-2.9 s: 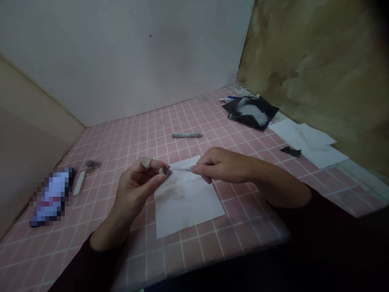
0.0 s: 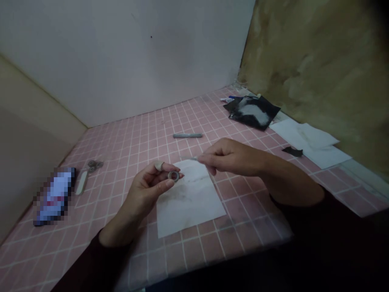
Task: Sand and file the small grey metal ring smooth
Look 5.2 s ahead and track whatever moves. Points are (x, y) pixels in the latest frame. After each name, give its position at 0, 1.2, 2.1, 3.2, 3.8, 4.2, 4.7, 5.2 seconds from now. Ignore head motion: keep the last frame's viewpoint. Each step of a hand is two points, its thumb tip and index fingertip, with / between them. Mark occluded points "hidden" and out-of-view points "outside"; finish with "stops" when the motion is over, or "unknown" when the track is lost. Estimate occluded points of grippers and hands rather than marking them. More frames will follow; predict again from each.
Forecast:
small grey metal ring: (174, 176) (176, 175) (179, 179) (178, 182) (177, 182) (180, 182) (177, 180) (176, 181)
thin metal hand file: (192, 159) (185, 162) (187, 165) (188, 180) (188, 180) (185, 183) (187, 180) (185, 180)
left hand: (174, 181)/(171, 171) (177, 179)/(174, 170) (178, 184)/(184, 174) (184, 190)/(180, 182) (180, 188)/(179, 181) (182, 190)/(178, 181) (180, 187)/(177, 179) (178, 187)/(175, 178)
right hand: (196, 163)/(214, 177) (181, 174)/(184, 180) (179, 180)/(193, 179) (191, 183)/(205, 189) stops

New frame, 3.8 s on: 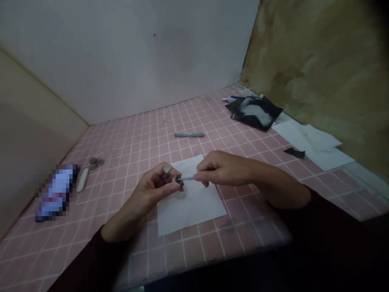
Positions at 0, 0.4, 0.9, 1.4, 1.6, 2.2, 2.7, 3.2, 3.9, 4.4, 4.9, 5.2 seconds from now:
small grey metal ring: (179, 181) (182, 181) (178, 178) (177, 180) (180, 181) (181, 184) (171, 184) (166, 181) (176, 180) (176, 178) (179, 183) (180, 184)
thin metal hand file: (189, 178) (187, 182) (188, 179) (186, 178) (184, 181) (174, 185) (181, 183) (181, 182) (182, 181) (187, 178) (171, 184) (171, 185)
left hand: (182, 187)/(180, 180) (183, 188)/(180, 180) (181, 186)/(179, 177) (179, 186)/(176, 177) (179, 186)/(176, 177) (181, 188)/(178, 180) (176, 192)/(170, 184) (176, 191)/(170, 184) (178, 186)/(174, 178) (179, 188)/(173, 179) (178, 186)/(176, 180) (178, 184)/(178, 182)
right hand: (191, 182)/(204, 192) (190, 182)/(203, 191) (190, 182)/(203, 192) (191, 180)/(204, 190) (191, 178)/(203, 189) (190, 181)/(203, 191) (181, 186)/(199, 195) (176, 188)/(197, 196) (187, 181)/(201, 192) stops

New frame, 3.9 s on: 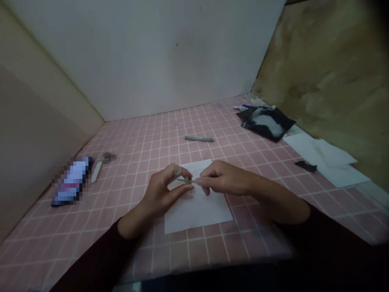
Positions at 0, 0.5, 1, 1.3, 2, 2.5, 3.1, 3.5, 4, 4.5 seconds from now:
thin metal hand file: (194, 182) (199, 179) (183, 183) (184, 184) (200, 180) (195, 182) (196, 179) (198, 179) (195, 183) (186, 182)

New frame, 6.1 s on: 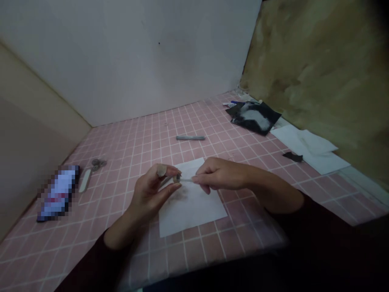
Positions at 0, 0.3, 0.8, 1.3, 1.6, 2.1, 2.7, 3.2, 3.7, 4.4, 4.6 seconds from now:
thin metal hand file: (187, 180) (186, 177) (172, 182) (184, 180) (186, 181) (189, 179) (188, 176) (173, 179) (184, 180) (185, 181) (172, 179)
left hand: (178, 187)/(177, 177) (178, 183)/(176, 175) stops

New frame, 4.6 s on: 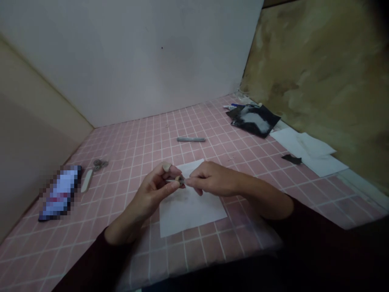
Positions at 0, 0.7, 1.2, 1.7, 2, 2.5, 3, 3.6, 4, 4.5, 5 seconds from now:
small grey metal ring: (181, 181) (179, 180) (181, 181) (182, 182) (183, 184) (185, 188) (181, 184) (179, 179) (180, 180) (178, 178) (183, 186)
thin metal hand file: (174, 180) (187, 178) (188, 179) (189, 180) (189, 183) (180, 186) (193, 182) (191, 179) (186, 181) (188, 179) (176, 187)
left hand: (178, 182)/(178, 173) (178, 177)/(179, 174) (180, 177)/(181, 175) (183, 184)/(183, 177) (184, 188)/(182, 180) (184, 189)/(183, 182) (183, 189)/(181, 181) (181, 186)/(179, 177) (181, 185)/(179, 175) (180, 183)/(176, 175) (183, 190)/(182, 182)
right hand: (191, 181)/(206, 193) (193, 178)/(208, 189) (193, 179)/(211, 186) (195, 180)/(212, 187) (195, 183)/(210, 190) (193, 185)/(207, 195) (195, 185)/(207, 196) (193, 183)/(208, 195) (192, 181)/(205, 194) (193, 180)/(207, 193) (194, 185)/(208, 197)

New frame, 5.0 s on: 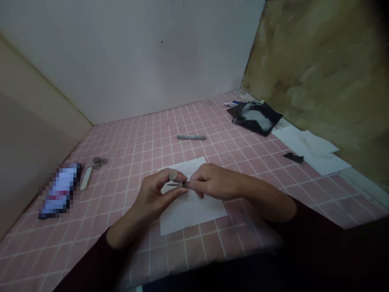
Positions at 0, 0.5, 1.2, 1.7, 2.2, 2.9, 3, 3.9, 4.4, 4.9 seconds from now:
small grey metal ring: (184, 185) (179, 181) (184, 187) (179, 180) (181, 182) (178, 177) (180, 180) (180, 182) (181, 184) (182, 180)
thin metal hand file: (176, 185) (190, 179) (179, 186) (191, 180) (175, 182) (189, 178) (187, 179) (191, 180) (187, 183) (186, 181)
left hand: (183, 189)/(182, 180) (180, 186)/(178, 176) (183, 190)/(183, 177) (181, 188)/(180, 176) (181, 188)/(181, 179) (180, 186)/(179, 176) (181, 186)/(178, 176) (178, 182)/(179, 178) (180, 186)/(179, 178) (182, 185)/(180, 176)

